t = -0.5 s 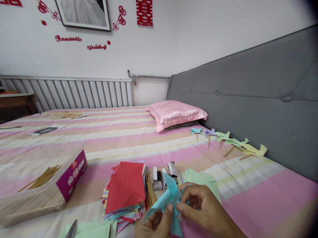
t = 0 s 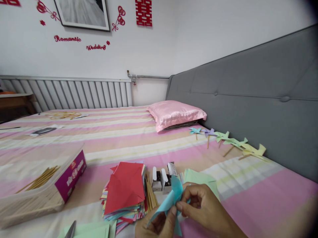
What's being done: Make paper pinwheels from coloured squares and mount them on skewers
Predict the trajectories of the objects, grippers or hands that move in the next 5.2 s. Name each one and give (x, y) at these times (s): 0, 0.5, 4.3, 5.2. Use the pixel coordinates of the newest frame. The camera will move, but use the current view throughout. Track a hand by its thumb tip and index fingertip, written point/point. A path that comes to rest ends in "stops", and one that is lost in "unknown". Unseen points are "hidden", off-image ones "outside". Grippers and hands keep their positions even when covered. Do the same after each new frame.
light blue paper pinwheel: (172, 199) (163, 198) (146, 210) (150, 210)
right hand: (176, 206)/(183, 212) (182, 195)/(183, 195) (184, 209)/(180, 215) (180, 211)/(171, 217)

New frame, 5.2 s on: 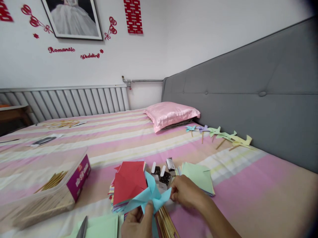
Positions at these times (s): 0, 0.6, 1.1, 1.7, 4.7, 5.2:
light blue paper pinwheel: (152, 197) (152, 197) (153, 197) (152, 197) (157, 197) (159, 195)
right hand: (178, 197)/(171, 203) (178, 193)/(170, 197) (177, 197)/(172, 201) (160, 202)/(157, 203) (156, 205)/(156, 200) (158, 204)/(158, 202)

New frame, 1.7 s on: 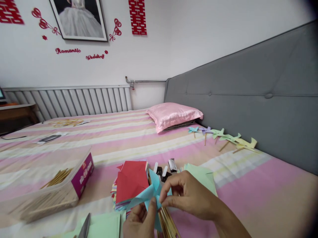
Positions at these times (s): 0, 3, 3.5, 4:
light blue paper pinwheel: (155, 196) (160, 196) (162, 194) (159, 195)
right hand: (163, 201)/(160, 202) (160, 204)/(159, 199) (162, 203)/(161, 201) (164, 195)/(157, 191)

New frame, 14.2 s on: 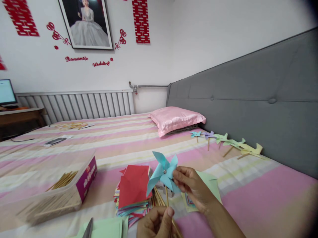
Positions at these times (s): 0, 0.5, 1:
light blue paper pinwheel: (164, 173) (160, 171) (156, 171)
small metal thumbtack: (165, 172) (160, 171) (157, 170)
right hand: (173, 171)/(176, 181) (169, 181)/(175, 190) (165, 193)/(161, 189)

